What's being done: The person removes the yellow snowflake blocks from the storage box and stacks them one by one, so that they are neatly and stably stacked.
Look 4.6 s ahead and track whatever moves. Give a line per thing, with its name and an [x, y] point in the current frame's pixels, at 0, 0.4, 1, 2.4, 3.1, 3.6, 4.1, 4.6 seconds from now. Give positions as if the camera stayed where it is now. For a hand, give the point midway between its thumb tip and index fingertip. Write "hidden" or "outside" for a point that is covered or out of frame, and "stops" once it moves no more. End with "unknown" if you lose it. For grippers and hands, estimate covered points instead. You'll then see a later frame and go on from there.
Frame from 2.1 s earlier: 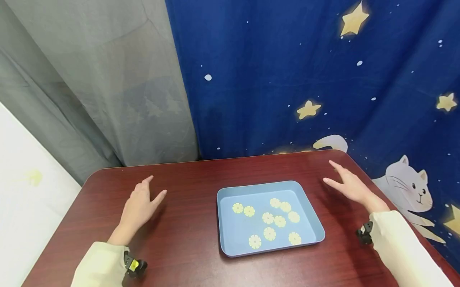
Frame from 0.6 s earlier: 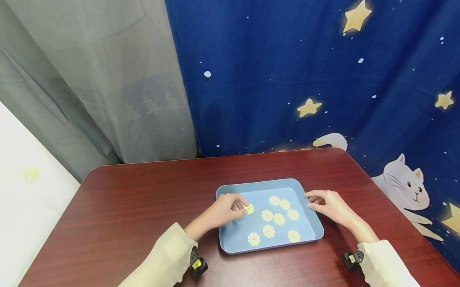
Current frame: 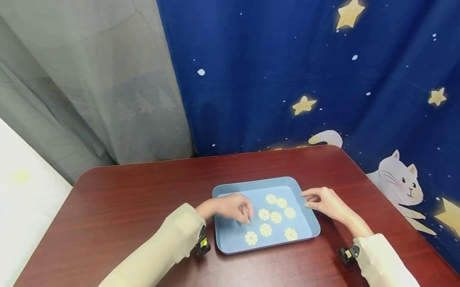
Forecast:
left hand: [245, 221] [246, 230] [246, 234] [246, 237] [246, 240] [245, 238] [244, 236] [242, 231]

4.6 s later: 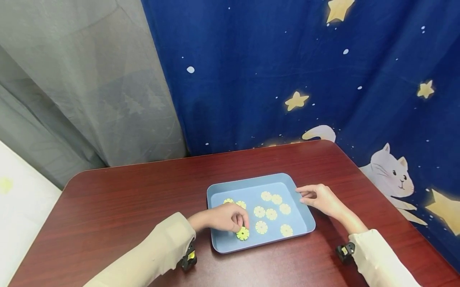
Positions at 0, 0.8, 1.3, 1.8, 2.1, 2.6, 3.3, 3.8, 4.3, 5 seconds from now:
yellow snowflake block: [243, 234] [216, 215] [199, 214] [191, 218] [189, 220] stops
left hand: [238, 230] [212, 211] [194, 211] [186, 216] [185, 217] [183, 217] [183, 217] [183, 216] [200, 206] [221, 202]

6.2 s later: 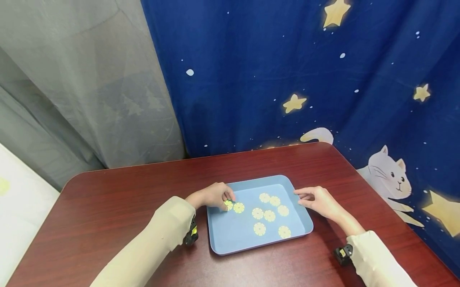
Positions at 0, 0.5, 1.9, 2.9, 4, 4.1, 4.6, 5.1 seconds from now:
yellow snowflake block: [228, 206] [227, 206] [226, 204] [195, 209] [187, 222] stops
left hand: [227, 207] [225, 208] [224, 207] [193, 211] [183, 225] [183, 225] [189, 218] [218, 206]

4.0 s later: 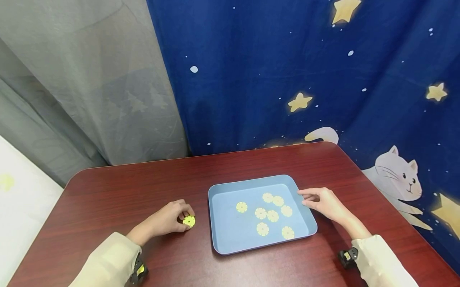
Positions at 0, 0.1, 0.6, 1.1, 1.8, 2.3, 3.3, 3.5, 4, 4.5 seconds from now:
left hand: [186, 223] [186, 223] [191, 216] [220, 206] [236, 206] [237, 204] [236, 207] [236, 207] [237, 207] [233, 202]

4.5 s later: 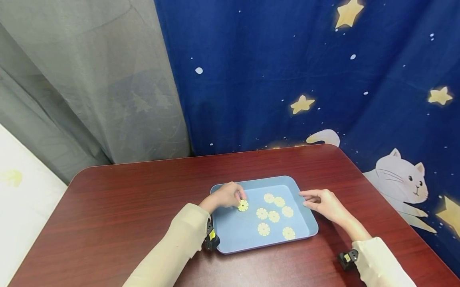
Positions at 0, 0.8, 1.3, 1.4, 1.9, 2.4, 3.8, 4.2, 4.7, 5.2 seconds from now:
yellow snowflake block: [243, 206] [234, 202] [225, 200] [222, 200] [210, 204] [196, 211] [190, 219] stops
left hand: [236, 203] [228, 199] [220, 197] [217, 196] [204, 201] [188, 208] [184, 216] [184, 215] [198, 208] [223, 206]

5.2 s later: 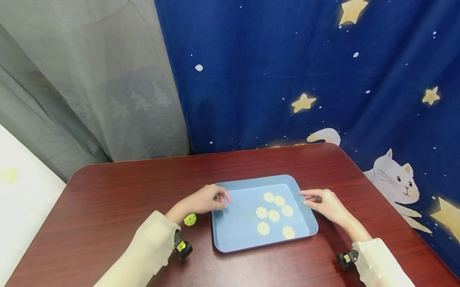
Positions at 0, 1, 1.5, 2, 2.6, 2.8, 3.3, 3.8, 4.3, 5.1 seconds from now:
left hand: [223, 206] [247, 210] [254, 211] [255, 213] [256, 214] [256, 214] [256, 214] [256, 215] [256, 214] [256, 210]

